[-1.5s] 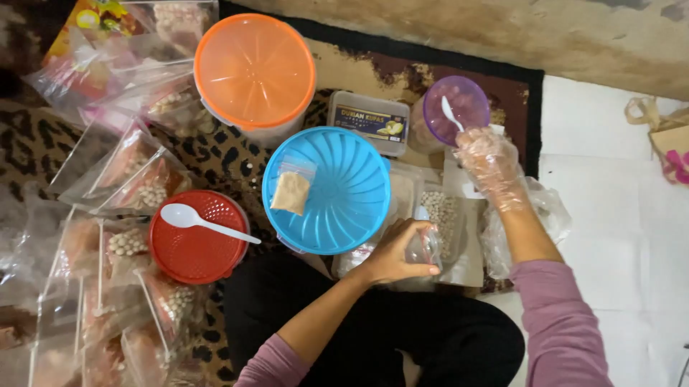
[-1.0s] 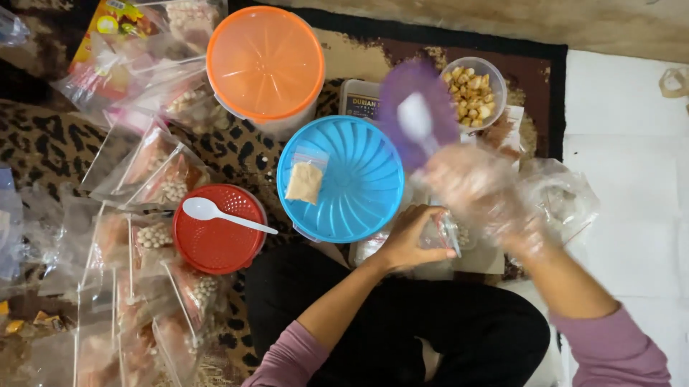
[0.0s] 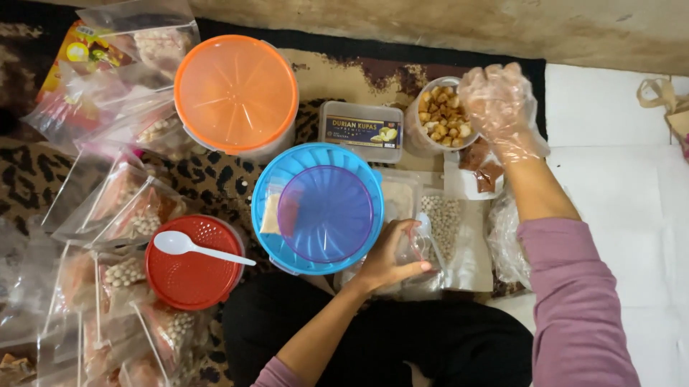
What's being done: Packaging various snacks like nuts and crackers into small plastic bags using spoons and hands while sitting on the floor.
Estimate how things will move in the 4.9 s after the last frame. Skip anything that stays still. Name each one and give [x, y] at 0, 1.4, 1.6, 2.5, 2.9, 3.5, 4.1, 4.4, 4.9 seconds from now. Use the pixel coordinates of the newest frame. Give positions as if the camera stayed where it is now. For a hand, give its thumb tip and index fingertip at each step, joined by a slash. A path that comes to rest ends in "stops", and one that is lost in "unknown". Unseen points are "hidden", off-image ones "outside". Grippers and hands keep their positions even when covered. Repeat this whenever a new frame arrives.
white plastic spoon: hidden [465, 94] [449, 85] [449, 107] [459, 113] [475, 107] [465, 109] [456, 87] [447, 104]
left hand: [427, 266]/[418, 225] [425, 264]/[417, 222] [425, 265]/[417, 222] [427, 268]/[418, 222] [427, 267]/[417, 221] [424, 264]/[407, 212] stops
right hand: [480, 89]/[479, 87] [481, 85]/[481, 95] [467, 101]/[469, 91] [459, 99]/[460, 103] [473, 110]/[476, 116] [496, 109]/[492, 114] [472, 105]/[482, 104] [467, 88]/[471, 95] [460, 96]/[455, 104]

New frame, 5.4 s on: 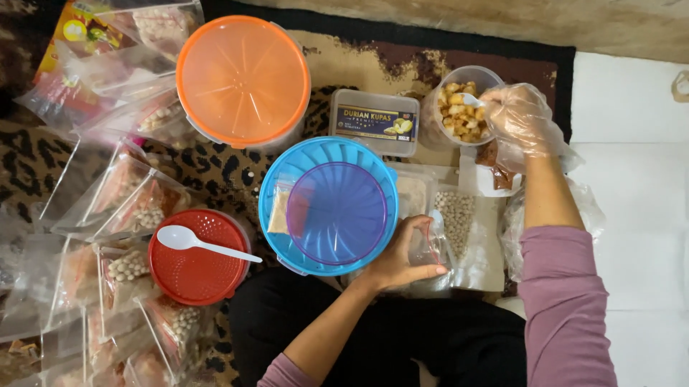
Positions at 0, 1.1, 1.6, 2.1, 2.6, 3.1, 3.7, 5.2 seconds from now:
white plastic spoon: [477, 102] [466, 101] [476, 107] [504, 162] [467, 249] [453, 259] [481, 283] [558, 270]
small clear zip bag: [428, 247] [428, 247] [427, 247] [425, 245] [441, 259] [437, 269] [451, 274] [427, 251]
left hand: [442, 272]/[430, 221] [443, 271]/[430, 221] [443, 271]/[429, 221] [439, 262]/[429, 224] [442, 276]/[434, 231] [444, 291]/[446, 245] [432, 250]/[445, 251] [417, 236]/[424, 227]
right hand: [484, 106]/[478, 103] [481, 102]/[476, 99] [492, 104]/[484, 100] [515, 166]/[505, 167] [476, 247]/[476, 248] [448, 261]/[445, 236] [495, 291]/[493, 266] [613, 293]/[595, 285]

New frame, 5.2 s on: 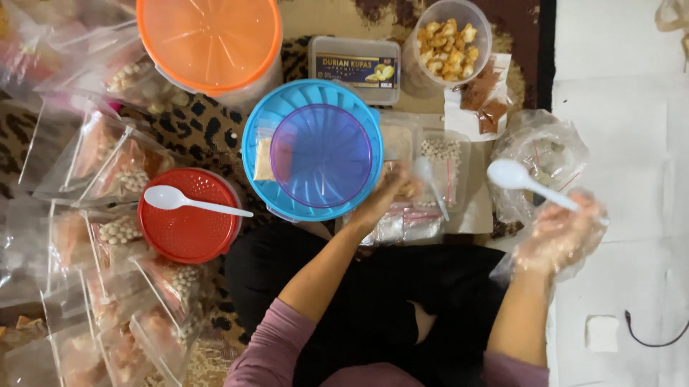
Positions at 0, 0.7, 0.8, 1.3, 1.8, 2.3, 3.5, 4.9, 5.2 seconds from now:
white plastic spoon: [538, 188] [474, 59] [476, 62] [483, 64] [476, 70] [480, 69] [495, 178] [465, 188] [467, 188]
small clear zip bag: [413, 187] [417, 177] [417, 174] [417, 171] [415, 172] [415, 170] [414, 182] [419, 184] [425, 190]
left hand: [402, 170]/[410, 165] [418, 175]/[407, 151] [416, 172]/[406, 151] [410, 169]/[403, 148] [408, 172]/[404, 155] [409, 165]/[402, 154] [387, 157]/[404, 158] [402, 166]/[416, 166] [414, 183]/[418, 178]
right hand: [589, 201]/[573, 197] [499, 62]/[490, 57] [503, 67]/[493, 60] [524, 69]/[508, 65] [516, 70]/[499, 68] [516, 56]/[501, 60] [534, 176]/[519, 178] [505, 203]/[498, 196] [517, 207]/[509, 202]

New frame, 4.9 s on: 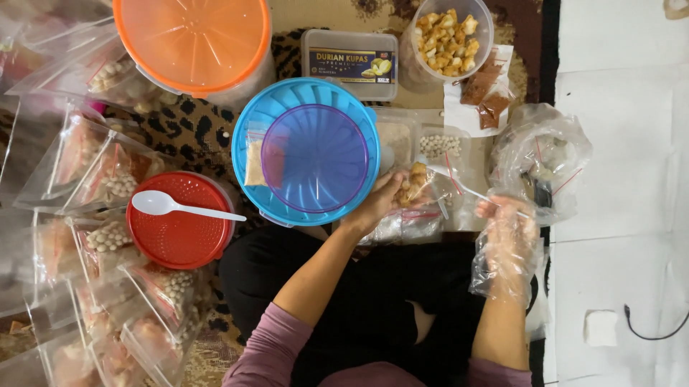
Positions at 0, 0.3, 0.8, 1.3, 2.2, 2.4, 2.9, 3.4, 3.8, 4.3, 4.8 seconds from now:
round purple lid: [314, 158] [314, 158] [314, 158] [314, 158] [314, 158] [314, 158] [320, 163] [457, 38] [454, 34] [449, 39] [449, 39]
white plastic spoon: [469, 190] [470, 190] [474, 194] [470, 196] [502, 206] [470, 218] [492, 141] [514, 58] [502, 44] [485, 28] [464, 10]
small clear zip bag: [421, 186] [427, 192] [427, 194] [426, 199] [422, 188] [412, 190] [401, 201] [415, 187] stops
left hand: [403, 167]/[417, 166] [416, 185]/[420, 179] [409, 176]/[421, 180] [408, 172]/[421, 178] [418, 196]/[419, 179] [417, 193]/[417, 179] [404, 194]/[403, 172] [416, 190]/[411, 171] [416, 190]/[412, 172] [415, 188]/[413, 173] [414, 178]/[410, 162]
right hand: [511, 206]/[504, 199] [523, 210]/[514, 204] [517, 209]/[508, 203] [514, 210]/[510, 203] [564, 205]/[544, 209] [519, 178]/[506, 177] [311, 142]/[327, 110] [485, 48]/[494, 43] [466, 43]/[497, 30] [462, 30]/[467, 31] [426, 60]/[427, 47]

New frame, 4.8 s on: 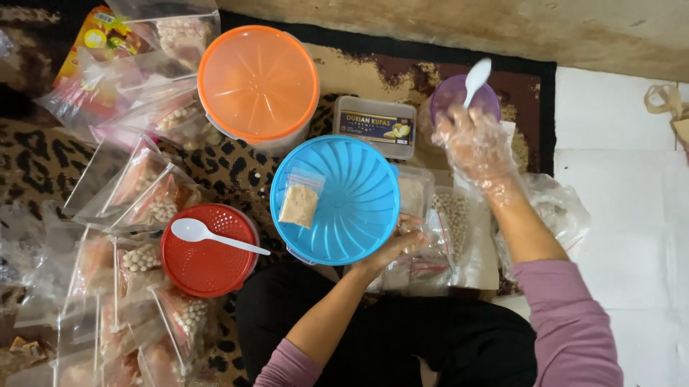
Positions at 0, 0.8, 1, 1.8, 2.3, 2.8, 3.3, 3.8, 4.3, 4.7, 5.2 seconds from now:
white plastic spoon: [472, 90] [451, 137] stops
small clear zip bag: [424, 231] [423, 238] [428, 255] outside outside outside outside outside outside outside outside
left hand: [425, 226]/[421, 212] [423, 238]/[418, 224] [424, 261]/[420, 246] outside outside outside outside outside outside outside outside
right hand: [439, 127]/[441, 117] [481, 225]/[484, 203] [463, 269]/[465, 255] outside outside outside outside outside outside outside outside

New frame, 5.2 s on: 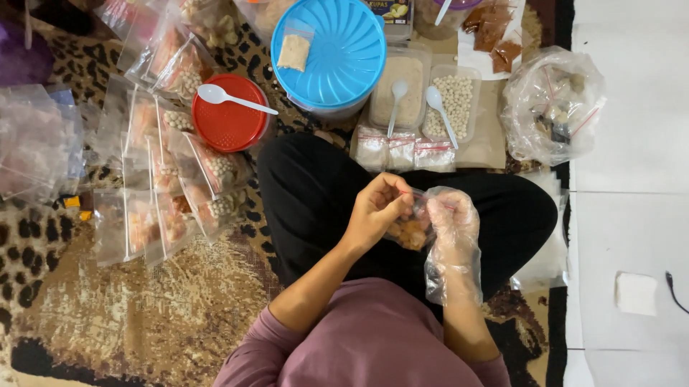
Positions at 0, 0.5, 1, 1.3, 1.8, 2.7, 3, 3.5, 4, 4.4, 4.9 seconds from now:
small clear zip bag: [410, 223] [411, 225] [413, 222] [413, 219] [405, 213] [335, 49] [332, 43] [337, 49] stops
left hand: [412, 195]/[410, 190] [410, 198]/[407, 200] [413, 205]/[413, 208] [408, 201]/[408, 205] [402, 229]/[400, 197] [342, 75]/[337, 49] [352, 86]/[348, 62] [391, 162]/[395, 158] [393, 165]/[397, 166] stops
right hand: [432, 198]/[434, 201] [429, 202]/[433, 202] [419, 214]/[422, 215] [427, 217]/[429, 221] [432, 197]/[427, 210] [439, 177]/[433, 174] [439, 172]/[434, 169] [556, 187]/[557, 185] [519, 274]/[543, 255] [535, 284]/[548, 273] [560, 255]/[552, 248]

